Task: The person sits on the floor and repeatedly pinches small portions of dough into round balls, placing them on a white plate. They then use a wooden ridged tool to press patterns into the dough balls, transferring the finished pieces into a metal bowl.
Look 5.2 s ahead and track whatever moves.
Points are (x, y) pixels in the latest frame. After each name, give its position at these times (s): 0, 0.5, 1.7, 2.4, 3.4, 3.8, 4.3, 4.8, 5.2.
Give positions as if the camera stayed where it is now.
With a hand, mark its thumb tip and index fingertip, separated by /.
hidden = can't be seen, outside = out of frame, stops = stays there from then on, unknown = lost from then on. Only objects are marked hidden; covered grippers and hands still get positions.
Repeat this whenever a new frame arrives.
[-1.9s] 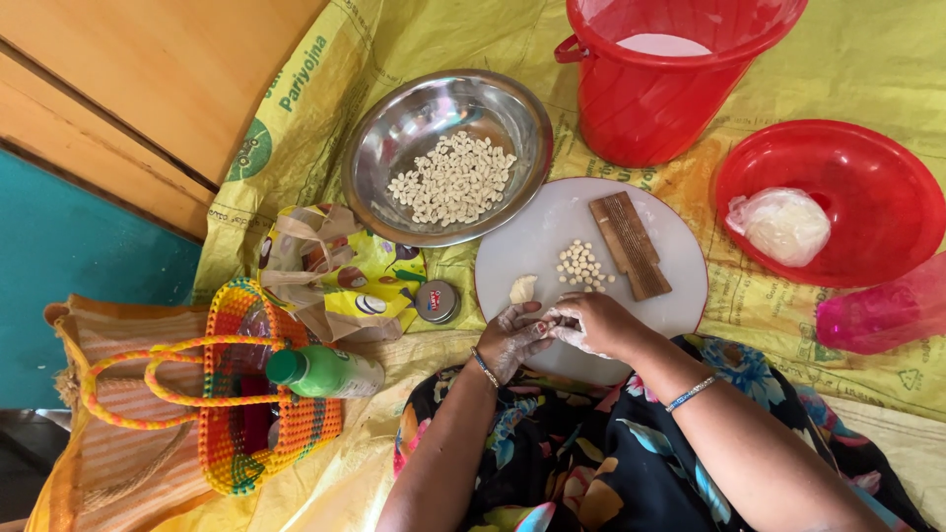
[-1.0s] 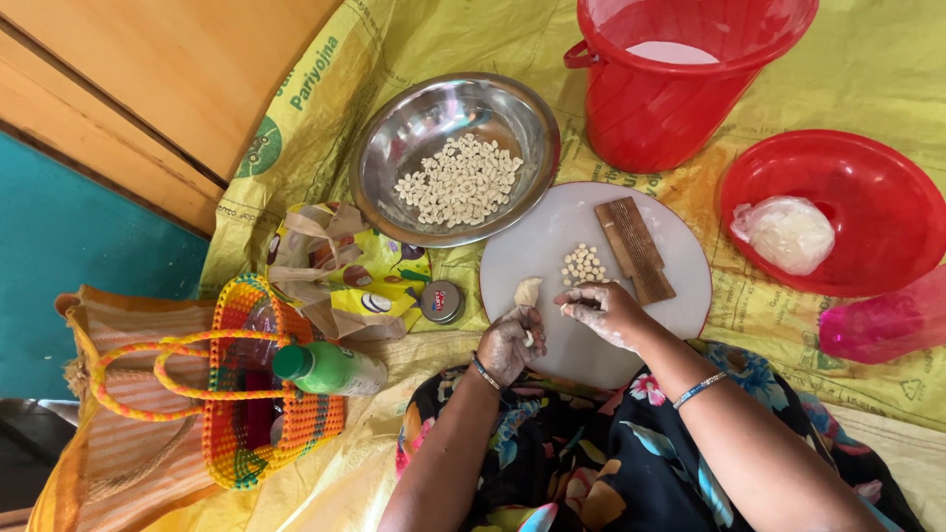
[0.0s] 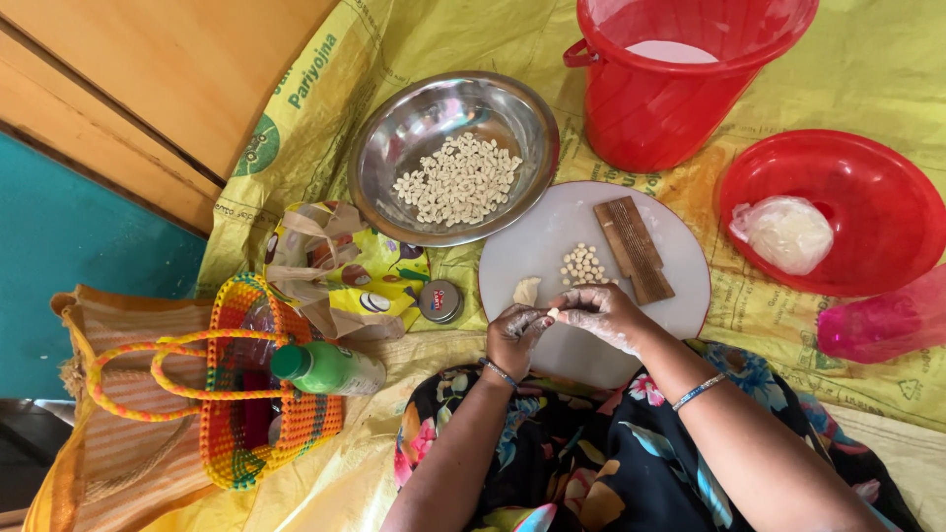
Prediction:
small strip of dough: (545, 316) (538, 315) (533, 317) (532, 315) (537, 325) (539, 328) (544, 328) (546, 323) (535, 337)
left hand: (549, 322)/(548, 314) (540, 317)/(541, 316) (534, 317)/(539, 323) (532, 314)/(545, 315) (519, 334)/(525, 309) (536, 334)/(540, 320) (540, 330)/(541, 312) (539, 325)/(540, 317) (531, 330)/(537, 315)
right hand: (562, 316)/(553, 307) (550, 322)/(549, 313) (550, 320)/(550, 309) (545, 325)/(534, 290) (612, 269)/(618, 264) (614, 287)/(608, 279) (551, 340)/(547, 316) (551, 329)/(553, 318) (556, 314)/(556, 309)

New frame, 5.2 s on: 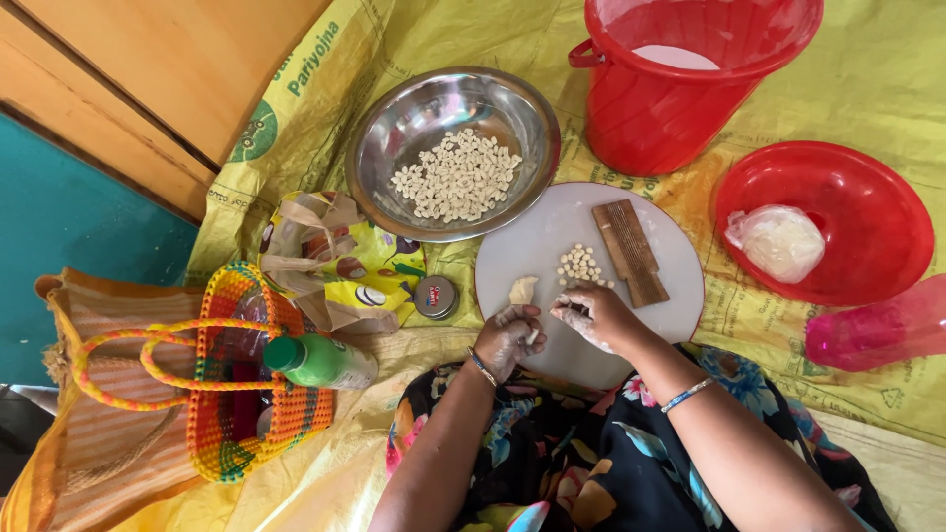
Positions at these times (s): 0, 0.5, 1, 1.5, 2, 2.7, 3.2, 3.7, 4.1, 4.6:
right hand: (556, 313)/(556, 308) (554, 314)/(544, 311) (546, 327)/(550, 323) (564, 302)/(558, 302) (626, 259)/(624, 259) (615, 263)/(614, 271) (606, 305)/(619, 302) (606, 281)/(605, 272) (553, 332)/(549, 320) (552, 326)/(552, 319)

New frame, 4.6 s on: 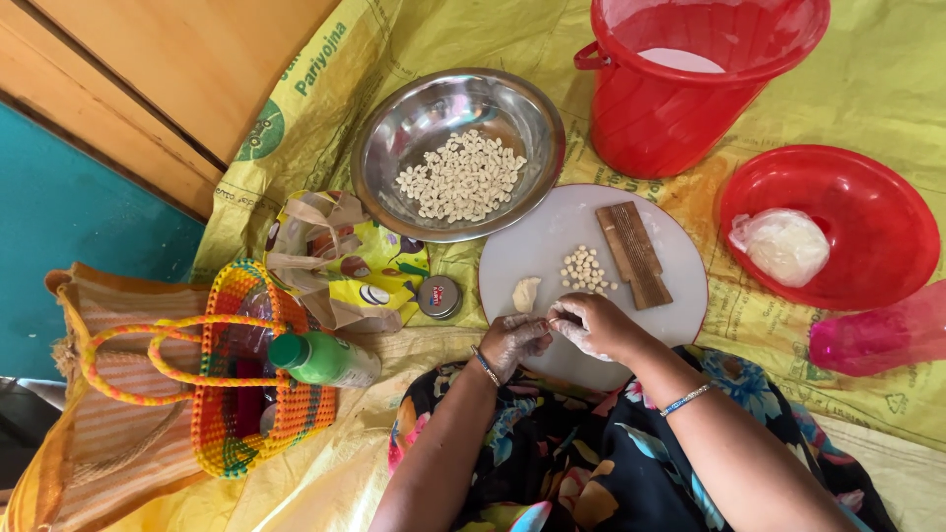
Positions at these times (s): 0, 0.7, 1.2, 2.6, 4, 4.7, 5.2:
small strip of dough: (547, 324) (542, 336) (547, 327) (530, 334) hidden (543, 327) (545, 325)
right hand: (554, 328)/(554, 321) (552, 328)/(551, 317) (555, 329)/(554, 317) (561, 320)/(561, 308) (603, 299)/(614, 295) (552, 336)/(550, 316) (553, 326)/(554, 316)

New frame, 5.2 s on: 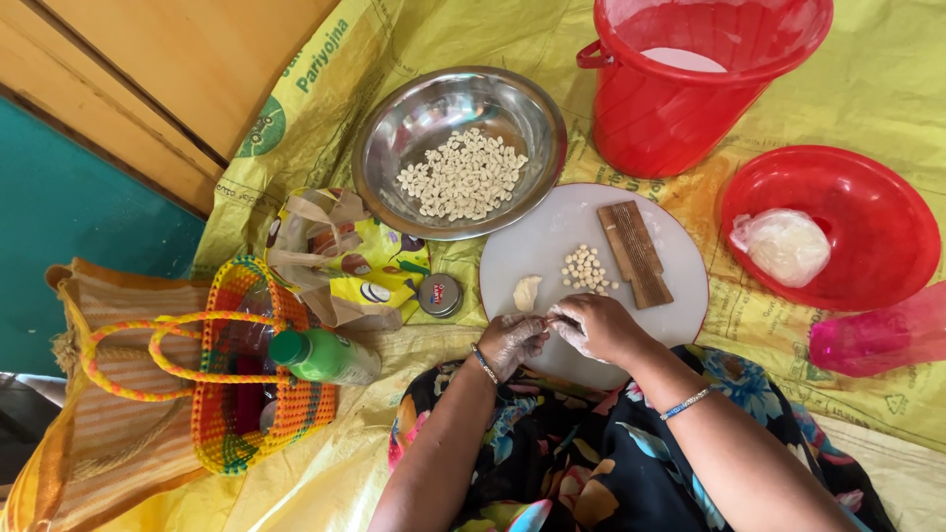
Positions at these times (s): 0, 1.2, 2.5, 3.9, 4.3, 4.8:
right hand: (553, 326)/(555, 316) (581, 287)/(578, 287) (591, 284)/(587, 275) (617, 306)/(614, 296) (577, 313)/(576, 294) (557, 330)/(558, 321)

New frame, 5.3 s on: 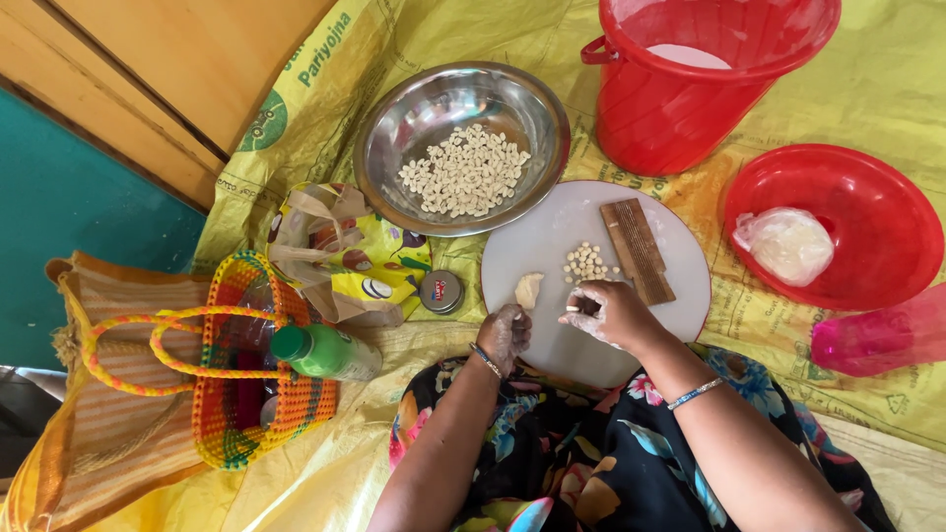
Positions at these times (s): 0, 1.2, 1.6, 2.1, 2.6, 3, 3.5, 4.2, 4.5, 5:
small strip of dough: hidden (551, 320) (552, 319) (548, 321) (543, 322) (540, 323) (546, 323) (531, 310) (535, 314) (540, 316)
left hand: (519, 309)/(523, 313) (547, 323)/(550, 326) (545, 321)/(549, 324) (534, 315)/(535, 317) (536, 319)/(538, 313) (542, 317)/(542, 318) (543, 325)/(543, 314) (530, 304)/(542, 321) (538, 311)/(549, 311) (542, 314)/(540, 317)
right hand: (562, 320)/(571, 308) (556, 330)/(555, 313) (561, 327)/(559, 317) (637, 256)/(637, 254) (611, 303)/(618, 297) (618, 289)/(620, 283) (611, 286)/(614, 282) (600, 302)/(596, 293) (597, 301)/(595, 292) (585, 306)/(579, 294)

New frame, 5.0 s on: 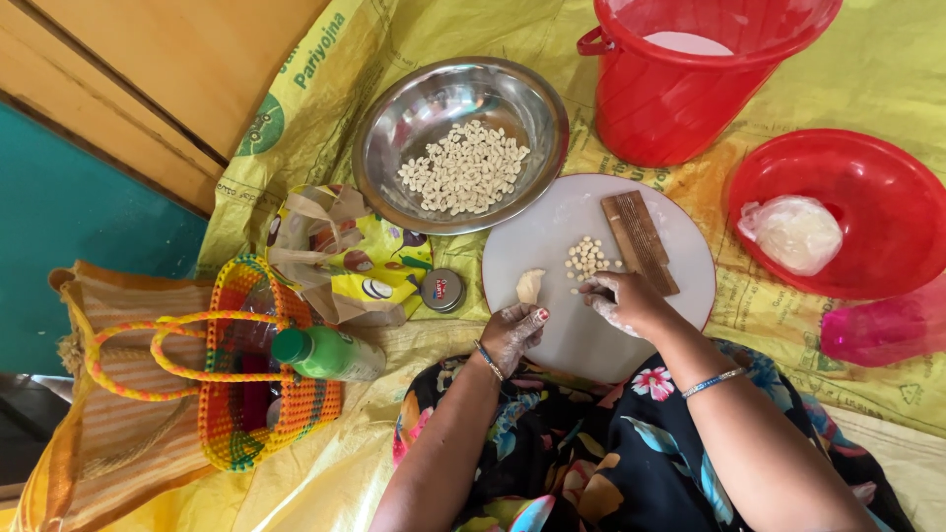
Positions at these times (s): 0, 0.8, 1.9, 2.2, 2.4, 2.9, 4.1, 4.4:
ridged wooden board: (640, 244) (640, 249) (706, 215) (707, 240) stops
cluster of small dough balls: (590, 259) (590, 259) (590, 259) (590, 259) (621, 248) (626, 250) (631, 233) (631, 233)
crescent-shaped dough lump: (529, 285) (554, 242) hidden hidden hidden hidden hidden hidden
left hand: (544, 313)/(541, 316) (575, 253)/(568, 246) (569, 286)/(566, 267) (582, 297)/(579, 267) (591, 313)/(590, 281) (618, 294)/(620, 275) (586, 310)/(572, 291) (578, 306)/(572, 290)
right hand: (586, 305)/(581, 292) (643, 283)/(634, 269) (698, 252)/(718, 225) (645, 327)/(692, 267) (619, 322)/(675, 269) (622, 293)/(661, 252) (652, 264)/(665, 255) (623, 302)/(634, 289)

